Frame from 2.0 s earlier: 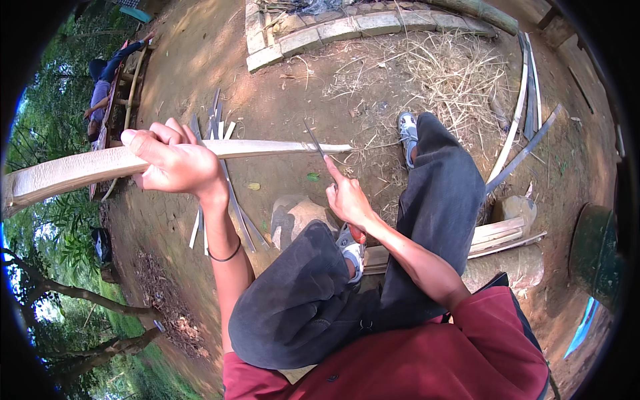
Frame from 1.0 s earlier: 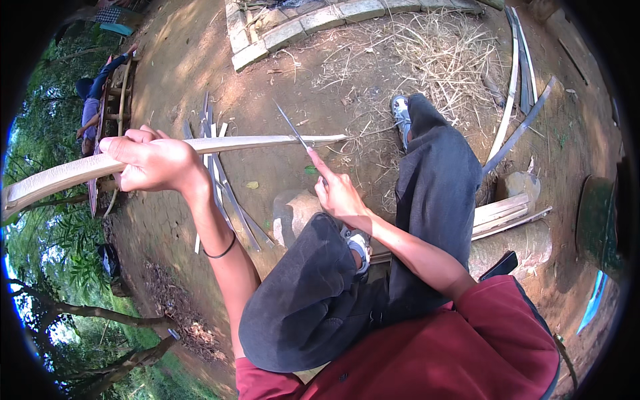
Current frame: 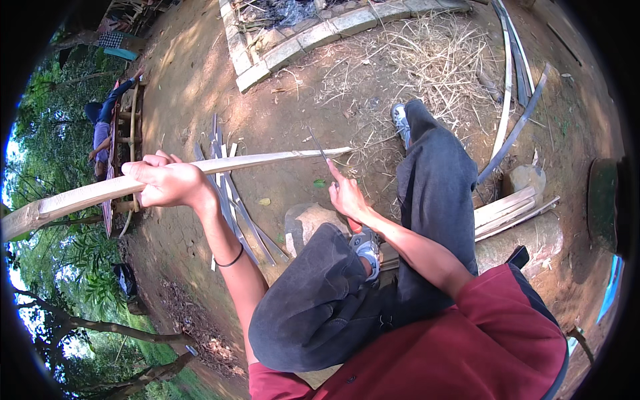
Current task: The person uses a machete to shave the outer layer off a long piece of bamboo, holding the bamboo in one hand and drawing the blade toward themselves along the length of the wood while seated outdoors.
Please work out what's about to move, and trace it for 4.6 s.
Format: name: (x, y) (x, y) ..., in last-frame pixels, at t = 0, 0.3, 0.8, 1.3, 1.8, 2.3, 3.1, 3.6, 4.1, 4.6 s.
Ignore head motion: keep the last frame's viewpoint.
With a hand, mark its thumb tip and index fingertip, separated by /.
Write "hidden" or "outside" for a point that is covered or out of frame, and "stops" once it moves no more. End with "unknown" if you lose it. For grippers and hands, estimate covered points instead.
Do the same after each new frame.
machete with reddish handle: (326, 159) (327, 159) (342, 161) (331, 162) (323, 160) (308, 161) (309, 158) (334, 159) (344, 167) (314, 159)
left hand: (125, 162)/(154, 173) (123, 163)/(152, 172) (121, 153)/(155, 162) (119, 152)/(158, 158) (118, 149)/(159, 160) (115, 166)/(154, 167) (115, 166)/(152, 168) (120, 160)/(158, 161) (121, 157)/(159, 156) (124, 162)/(144, 182)
right hand: (334, 188)/(330, 160) (335, 188)/(331, 160) (341, 182)/(342, 158) (337, 187)/(337, 162) (331, 188)/(330, 161) (319, 191)/(315, 160) (322, 187)/(320, 159) (339, 181)/(338, 156) (345, 186)/(348, 164) (322, 184)/(319, 158)

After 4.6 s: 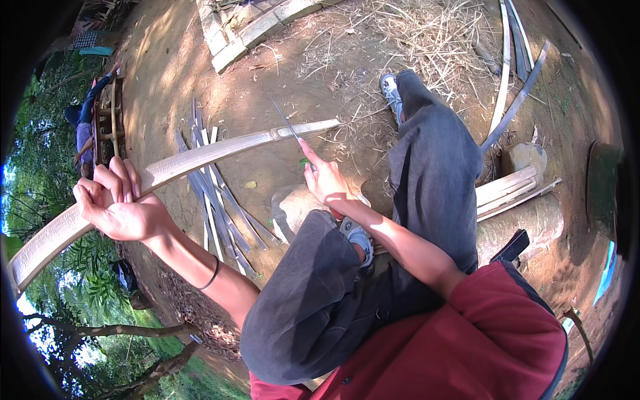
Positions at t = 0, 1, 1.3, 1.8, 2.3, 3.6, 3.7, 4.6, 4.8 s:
long pale bamboo strip: (170, 168) (179, 189) (184, 190) (185, 191) (185, 195) (180, 188) (180, 186) (180, 196) (188, 190)
machete with reddish handle: (299, 140) (291, 140) (274, 145) (289, 140) (300, 137) (317, 135) (301, 136) (284, 137) (317, 133)
left hand: (80, 186)/(105, 201) (95, 207)/(126, 234) (104, 214)/(131, 241) (112, 211)/(133, 243) (124, 215)/(135, 245) (111, 189)/(125, 224) (106, 190)/(122, 224) (115, 214)/(128, 246) (119, 208)/(130, 239)
right hand: (309, 167)/(305, 138) (306, 175)/(297, 140) (301, 182)/(289, 141) (308, 177)/(298, 141) (311, 174)/(302, 140) (319, 162)/(320, 134) (311, 167)/(309, 137) (303, 170)/(297, 137) (320, 160)/(318, 131)

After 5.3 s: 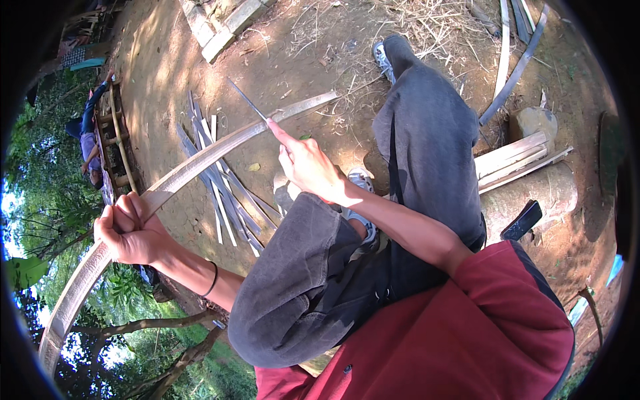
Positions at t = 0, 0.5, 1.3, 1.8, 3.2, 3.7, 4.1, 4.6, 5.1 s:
machete with reddish handle: (266, 120) (260, 124) (267, 119) (284, 115) (283, 114) (309, 107) (311, 106) (325, 105) (303, 107)
left hand: (96, 212)/(114, 231) (93, 212)/(110, 227) (96, 215)/(109, 228) (97, 207)/(111, 218) (100, 208)/(116, 218) (109, 182)/(126, 208) (110, 188)/(125, 214) (109, 189)/(121, 213) (102, 199)/(116, 208)
right hand: (282, 155)/(271, 122) (284, 154)/(274, 122) (286, 148)/(276, 119) (297, 137)/(289, 111) (299, 141)/(293, 115) (320, 132)/(315, 107) (318, 131)/(313, 107) (329, 126)/(328, 106) (310, 132)/(308, 106)

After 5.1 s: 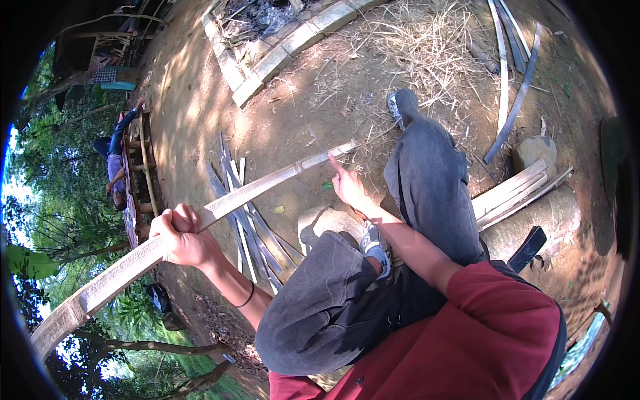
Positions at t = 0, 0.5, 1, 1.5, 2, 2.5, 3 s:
long pale bamboo strip: (213, 211) (211, 212) (212, 212) (209, 214) (206, 215) (210, 207) (207, 198)
machete with reddish handle: (329, 155) (324, 157) (335, 154) (331, 155) (321, 159) (346, 155) (369, 164)
left hand: (158, 210)/(171, 219) (155, 210)/(169, 217) (154, 210)/(166, 219) (153, 214)/(165, 220) (153, 211)/(164, 220) (154, 205)/(164, 217) (151, 187)/(162, 203)
right hand: (335, 178)/(334, 155) (331, 181)/(330, 157) (338, 173)/(336, 153) (337, 174)/(335, 154) (336, 179)/(331, 157) (347, 178)/(344, 157) (367, 176)/(369, 159)

